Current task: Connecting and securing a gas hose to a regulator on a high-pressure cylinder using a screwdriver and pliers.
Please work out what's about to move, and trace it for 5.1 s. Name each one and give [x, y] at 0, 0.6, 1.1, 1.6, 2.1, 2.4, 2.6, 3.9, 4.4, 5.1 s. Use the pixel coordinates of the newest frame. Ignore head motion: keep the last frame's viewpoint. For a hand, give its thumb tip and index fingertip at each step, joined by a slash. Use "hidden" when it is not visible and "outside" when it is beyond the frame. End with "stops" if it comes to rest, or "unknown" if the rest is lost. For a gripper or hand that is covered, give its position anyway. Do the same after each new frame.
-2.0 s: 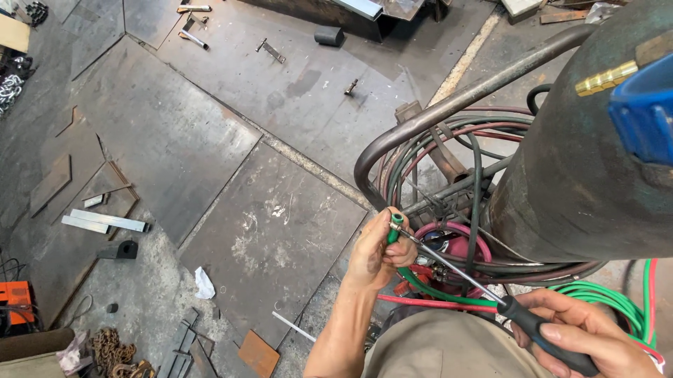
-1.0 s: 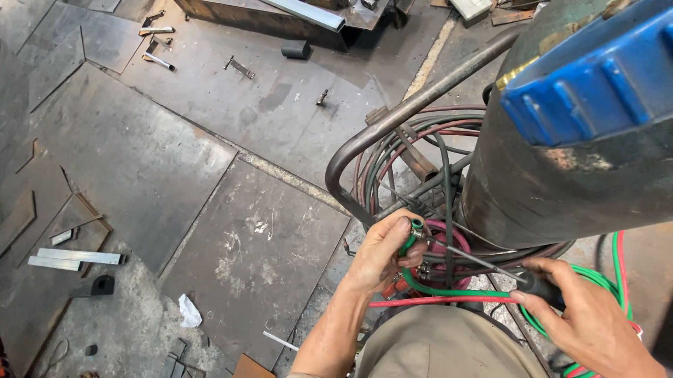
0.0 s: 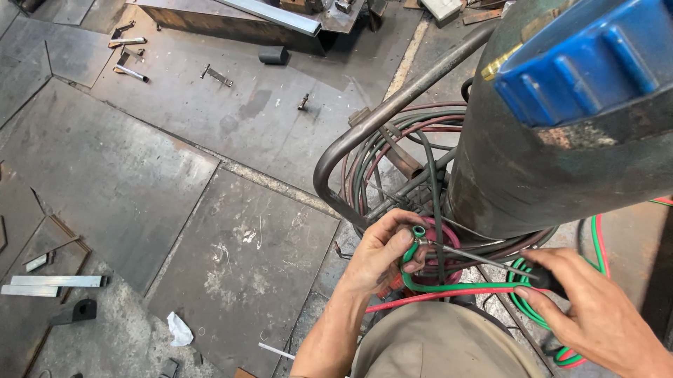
black-handled screwdriver: [526, 274] [560, 287] [491, 244] [501, 257] [496, 241] [496, 239] [496, 238] outside hidden hidden
green and red twin gas hose: [419, 288] [421, 286] [421, 279] [417, 273] [414, 277] [427, 275] [427, 273] [225, 228] [399, 168] [289, 99]
small metal hose clamp: [421, 242] [424, 243] [440, 251] [441, 243] [438, 245] [442, 261] [443, 257] outside outside outside
left hand: [408, 232]/[419, 228] [408, 235]/[417, 233] [424, 247]/[432, 238] [422, 233]/[438, 234] [422, 241]/[425, 237] [423, 258]/[429, 244] [427, 258]/[432, 239] [3, 204]/[58, 150] [302, 66]/[350, 34] outside
right hand: [526, 294]/[537, 259] [518, 283]/[522, 267] [456, 251]/[450, 253] [455, 249]/[457, 243] [453, 250]/[451, 240] [456, 260]/[451, 258] [457, 258]/[451, 255] outside [454, 279]/[439, 247] [465, 310]/[461, 292]

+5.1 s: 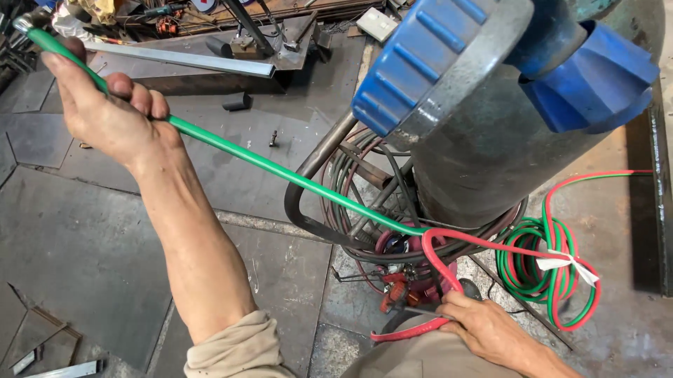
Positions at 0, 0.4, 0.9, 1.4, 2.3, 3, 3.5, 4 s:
black-handled screwdriver: hidden [486, 310] [541, 174] hidden outside outside hidden hidden
green and red twin gas hose: [242, 154] [298, 179] [379, 215] [376, 224] [377, 199] [361, 191] [396, 198] [364, 208]
small metal hose clamp: [26, 23] [199, 34] hidden hidden hidden hidden hidden hidden
left hand: [47, 70]/[75, 43] [208, 81]/[226, 72] [341, 138]/[350, 111] [334, 149]/[343, 125] [302, 125]/[332, 122] [276, 93]/[323, 121] [274, 90]/[325, 131] [297, 104]/[319, 130]
right hand: [443, 332]/[437, 313] [480, 312]/[476, 293] outside unknown

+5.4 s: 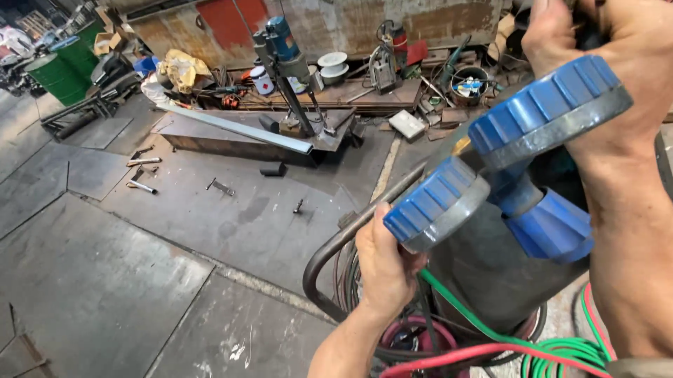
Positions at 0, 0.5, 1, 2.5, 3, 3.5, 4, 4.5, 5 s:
black-handled screwdriver: hidden hidden hidden hidden [561, 373] [549, 296] [546, 283] [544, 275] [574, 269]
green and red twin gas hose: [447, 297] [457, 301] [470, 308] [466, 305] [489, 304] [501, 277] [517, 272] [514, 266] [523, 269]
left hand: [381, 216]/[406, 246] [397, 223]/[411, 245] [390, 204]/[431, 226] [446, 226]/[430, 195] [448, 212]/[451, 202] [450, 201]/[455, 205] [456, 201]/[458, 199] [455, 199]/[460, 197] [463, 197]/[465, 200]
right hand: [554, 33]/[558, 59] [552, 41]/[543, 53] [546, 48]/[540, 70] unknown

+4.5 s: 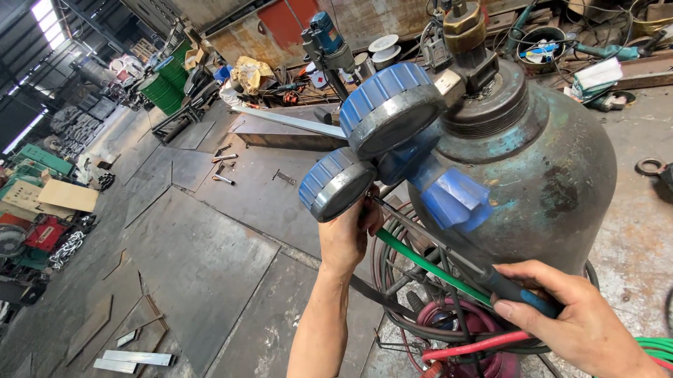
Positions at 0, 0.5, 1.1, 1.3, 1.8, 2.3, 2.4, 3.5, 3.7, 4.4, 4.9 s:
black-handled screwdriver: [482, 273] [498, 268] [517, 269] [518, 265] [548, 280] outside outside outside outside outside outside
green and red twin gas hose: [412, 256] [413, 259] [407, 262] [405, 262] [406, 271] [400, 275] [402, 272] [411, 250] [411, 269] [401, 237] [434, 202]
small metal hose clamp: [373, 197] [375, 197] [380, 200] [380, 201] [400, 213] [377, 202] [377, 191] [360, 160] hidden hidden hidden
left hand: [359, 191]/[370, 190] [359, 189]/[370, 192] [357, 191]/[373, 196] [355, 193]/[369, 196] [370, 207]/[382, 214] [369, 211]/[396, 220] [360, 212]/[389, 222] [352, 174]/[389, 194] [356, 186]/[377, 202] [367, 210]/[376, 217] [385, 207]/[392, 213]
right hand: [503, 311]/[498, 277] [528, 298]/[516, 264] [546, 300]/[535, 271] [541, 290]/[545, 257] [578, 316]/[587, 292] outside outside outside outside outside outside

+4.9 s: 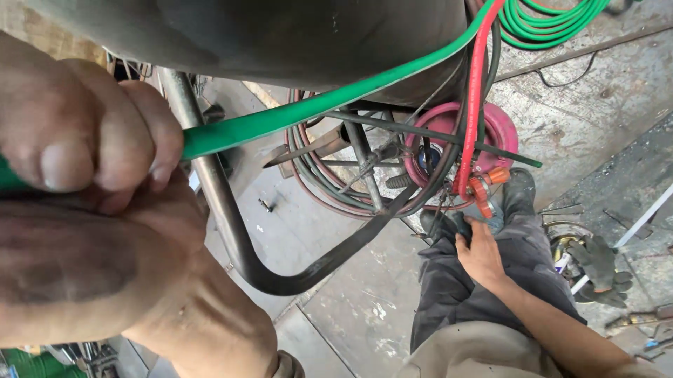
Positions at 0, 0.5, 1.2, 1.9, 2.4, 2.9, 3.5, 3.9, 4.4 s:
green and red twin gas hose: [237, 131] [271, 52] [262, 134] hidden outside outside outside hidden hidden
left hand: [217, 208]/[236, 201] [164, 211]/[194, 204] outside/[113, 102] unknown
right hand: [461, 235]/[469, 218] [469, 203]/[471, 193] [450, 219]/[455, 194] unknown

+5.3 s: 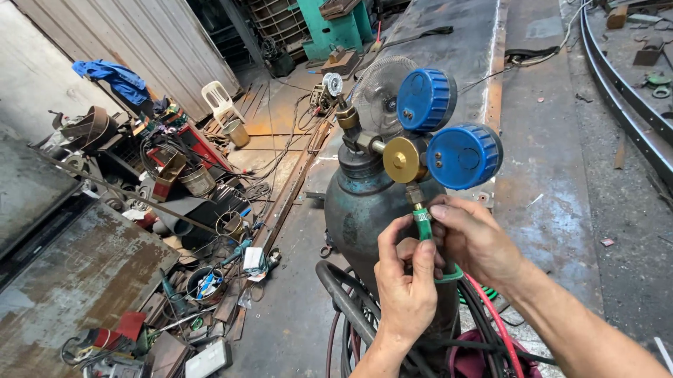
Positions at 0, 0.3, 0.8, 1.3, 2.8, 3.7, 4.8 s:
green and red twin gas hose: [425, 231] [435, 229] [448, 244] [434, 233] [423, 231] [416, 230] [426, 241]
small metal hose clamp: [424, 216] [433, 217] [446, 219] [449, 254] hidden hidden hidden
left hand: [430, 244]/[414, 219] [440, 240]/[440, 236] [442, 235]/[440, 232] [442, 254]/[451, 240] [347, 114]/[346, 122] [335, 116]/[333, 124] [331, 116]/[333, 127]
right hand: [441, 210]/[427, 213] [449, 214]/[440, 219] [446, 269]/[446, 249] [443, 262]/[433, 254] [410, 242]/[419, 252] [416, 234]/[422, 255] [427, 255]/[432, 242]

